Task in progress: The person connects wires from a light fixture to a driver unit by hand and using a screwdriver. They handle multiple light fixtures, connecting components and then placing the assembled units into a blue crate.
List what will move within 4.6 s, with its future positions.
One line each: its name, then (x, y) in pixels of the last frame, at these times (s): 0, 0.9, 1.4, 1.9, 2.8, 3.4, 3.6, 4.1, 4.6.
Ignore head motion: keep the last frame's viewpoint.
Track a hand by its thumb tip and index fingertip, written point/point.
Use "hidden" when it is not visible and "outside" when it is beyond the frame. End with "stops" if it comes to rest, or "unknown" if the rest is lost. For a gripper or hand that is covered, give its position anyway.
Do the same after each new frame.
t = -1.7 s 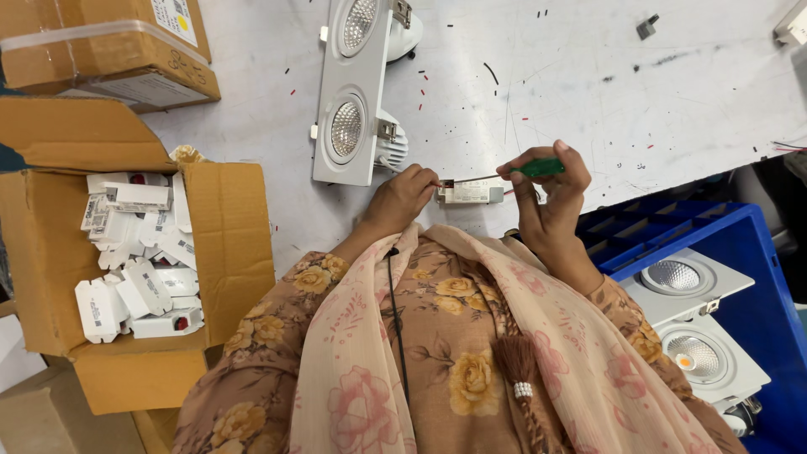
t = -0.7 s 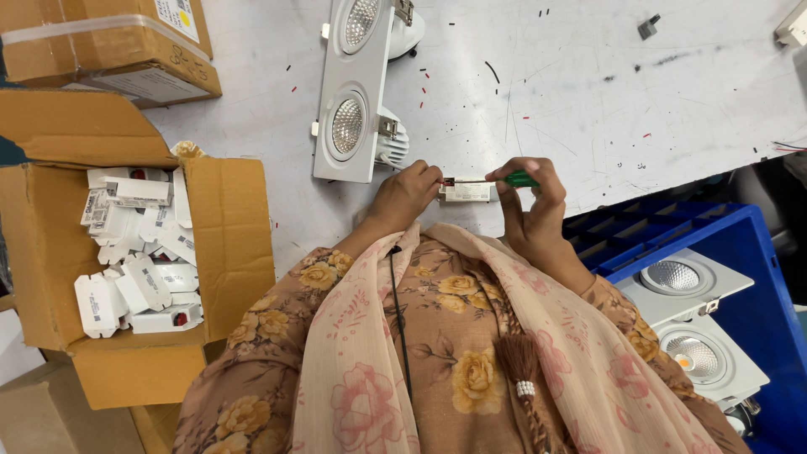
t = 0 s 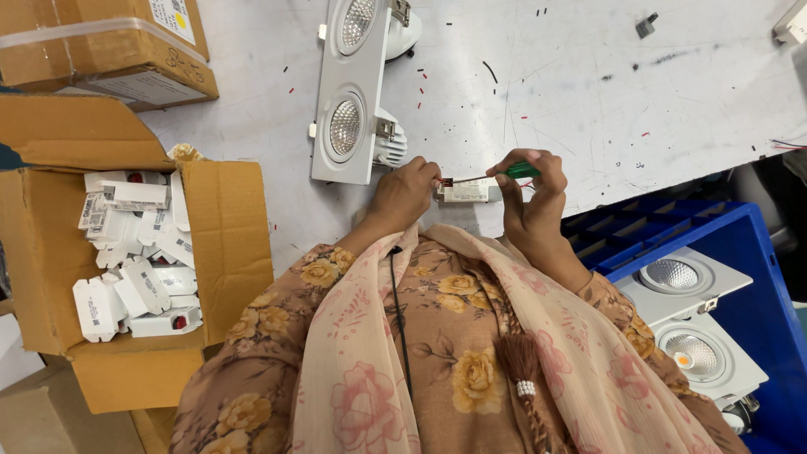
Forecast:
right hand: (498, 173)/(529, 153) (495, 178)/(522, 161) (497, 178)/(523, 163) (495, 180)/(518, 167) (509, 183)/(546, 167) (508, 181)/(545, 162) (505, 182)/(542, 164) (507, 183)/(540, 165) (518, 177)/(555, 157)

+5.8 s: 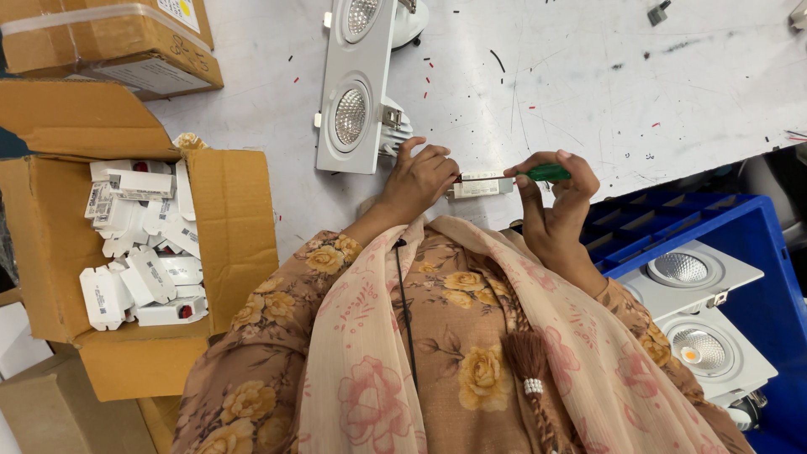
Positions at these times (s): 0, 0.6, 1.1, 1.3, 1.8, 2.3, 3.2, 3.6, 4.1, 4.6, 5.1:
green-handled screwdriver: (514, 177) (505, 181) (505, 182) (504, 181) (502, 179) (501, 180) (500, 179) (499, 179) (497, 183) (497, 187) (489, 190)
left hand: (454, 180)/(454, 172) (458, 180)/(455, 176) (452, 186)/(450, 178) (448, 186)/(446, 181) (444, 180)/(442, 180) (445, 186)/(441, 183) (442, 175)/(440, 177) (438, 171)/(441, 171) (451, 169)/(452, 168) (451, 173)/(451, 172) (444, 169)/(453, 172)
right hand: (519, 176)/(556, 155) (508, 181)/(538, 165) (507, 180)/(533, 165) (508, 179)/(534, 164) (505, 178)/(531, 162) (502, 181)/(524, 164) (504, 179)/(526, 164) (503, 180)/(526, 162) (500, 184)/(524, 173) (500, 189)/(527, 180) (493, 192)/(515, 192)

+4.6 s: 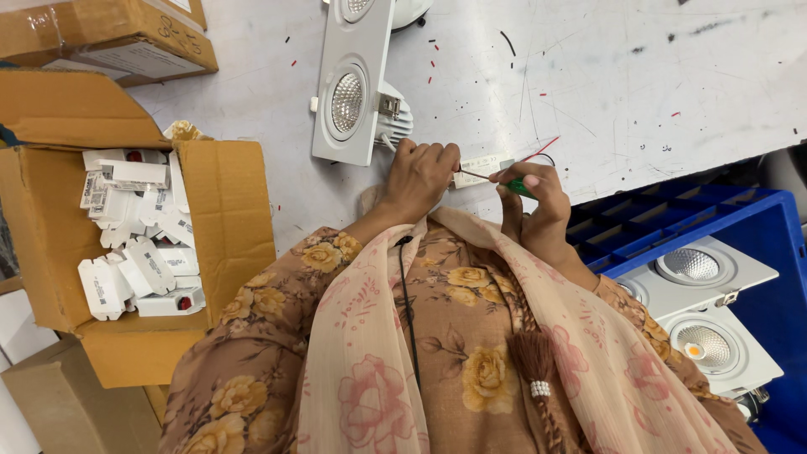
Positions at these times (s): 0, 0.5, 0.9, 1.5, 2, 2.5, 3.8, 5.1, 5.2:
green-handled screwdriver: (498, 180) (486, 185) (503, 184) (511, 179) (498, 186) (502, 179) (507, 159) (502, 172) (501, 173)
right hand: (500, 182)/(529, 173) (494, 184)/(517, 186) (507, 181)/(542, 179) (511, 177)/(543, 164) (502, 185)/(529, 187) (507, 179)/(537, 179) (516, 167)/(558, 156) (506, 175)/(529, 162) (506, 177)/(531, 167)

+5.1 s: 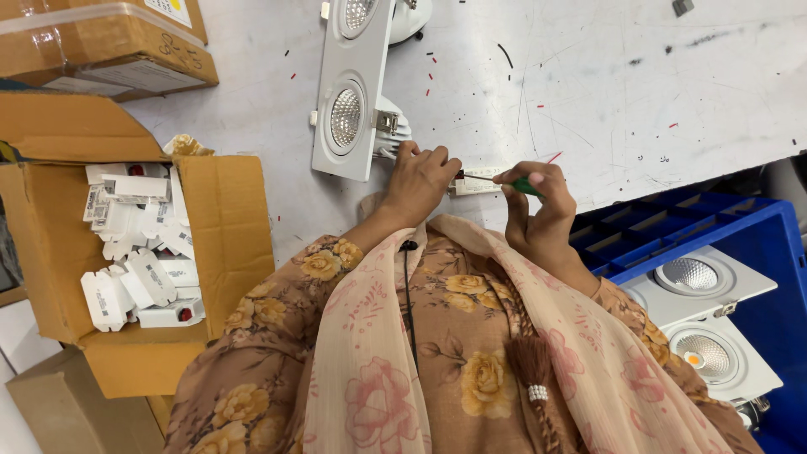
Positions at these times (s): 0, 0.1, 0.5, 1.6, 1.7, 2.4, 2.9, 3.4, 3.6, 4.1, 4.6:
green-handled screwdriver: (504, 183) (503, 184) (498, 187) (558, 113) (567, 119) stops
white driver unit with wires: (480, 182) (481, 182) (481, 182) (502, 161) (502, 161) (502, 161) (496, 162) (490, 163) (482, 164) (472, 166) (466, 168)
small grey end cap: (682, 6) (682, 6) (682, 6) (682, 6) (682, 6) (608, 53) (504, 166) (478, 153) (468, 156) (456, 157) (444, 162)
white twin downlight fixture: (353, 66) (353, 66) (353, 66) (353, 66) (353, 66) (353, 66) (353, 66) (374, 53) stops
left hand: (441, 172)/(451, 171) (441, 172)/(451, 171) (443, 173)/(451, 173) (453, 193)/(456, 175) (446, 200)/(449, 184) (437, 194)/(437, 182) (468, 170)/(469, 166) (439, 176)/(441, 158) (431, 171)/(440, 160) (436, 174)/(440, 162) (457, 187)/(452, 158)
right hand: (509, 182)/(532, 170) (509, 184)/(533, 175) (500, 188)/(522, 187) (597, 112)/(614, 108) (604, 87)/(624, 74) (557, 78)/(569, 65) (483, 176)/(478, 160) (478, 170)/(475, 150) (477, 169)/(469, 151) (478, 171)/(467, 156) (474, 174)/(467, 161)

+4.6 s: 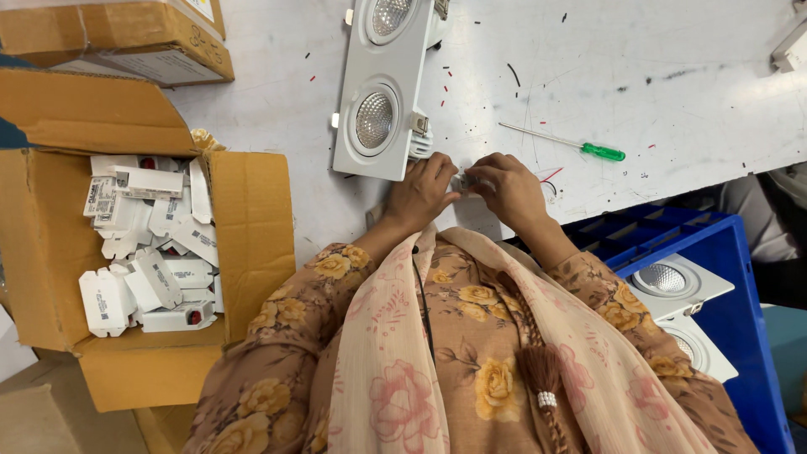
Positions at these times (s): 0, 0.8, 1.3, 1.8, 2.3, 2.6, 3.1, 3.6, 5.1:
white driver unit with wires: (475, 185) (478, 183) (487, 179) (480, 198) (476, 200) (472, 200) (468, 197) (459, 206) (431, 223)
small grey end cap: (460, 182) (461, 182) (473, 173) (464, 191) (457, 193) (458, 195) (456, 192) (445, 197) (416, 207)
white twin downlight fixture: (385, 66) (386, 64) (383, 52) (375, 67) (323, 68) stops
left hand: (457, 198)/(454, 169) (456, 199)/(454, 172) (450, 189)/(451, 176) (456, 206)/(454, 187) (446, 206)/(444, 189) (450, 205)/(447, 193) (445, 199)/(444, 189) (442, 210)/(438, 200) outside
right hand: (475, 187)/(469, 174) (473, 189)/(473, 179) (467, 191)/(477, 164) (468, 197)/(464, 178) (447, 197)/(454, 186) (450, 196)/(458, 188) (449, 195)/(459, 187) (449, 199)/(451, 188) (506, 173)/(511, 185)

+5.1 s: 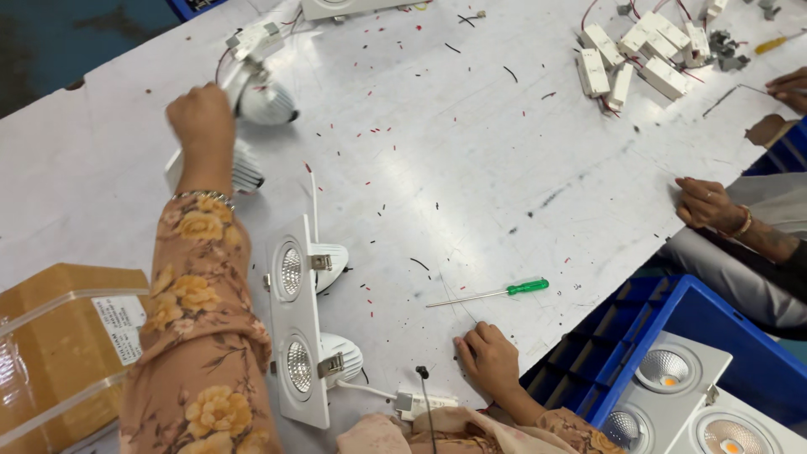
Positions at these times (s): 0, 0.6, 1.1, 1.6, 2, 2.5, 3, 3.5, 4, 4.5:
white driver unit with wires: (426, 406) (426, 406) (426, 406) (426, 406) (416, 411) (413, 410) (400, 416) (398, 414) (391, 426) (365, 413)
small grey end cap: (403, 402) (403, 402) (403, 402) (403, 402) (404, 405) (405, 405) (389, 408) (387, 408) (384, 426) hidden
white twin downlight fixture: (227, 126) (450, 100) (555, 263) stops
left hand: (213, 101)/(216, 104) (436, 83)/(437, 51) (448, 221)/(444, 195) outside outside outside/(398, 441) (379, 422)/(381, 408) (381, 427)/(380, 410) (388, 440)/(384, 424) (375, 415)/(376, 403)
right hand: (458, 339)/(468, 346) (453, 335)/(464, 341) (456, 332)/(464, 339) (428, 406)/(433, 380) (412, 433)/(417, 399) (422, 429)/(418, 403) (395, 428)/(396, 414) (389, 415)/(389, 408) (384, 453)/(385, 431) (363, 445)/(367, 426)

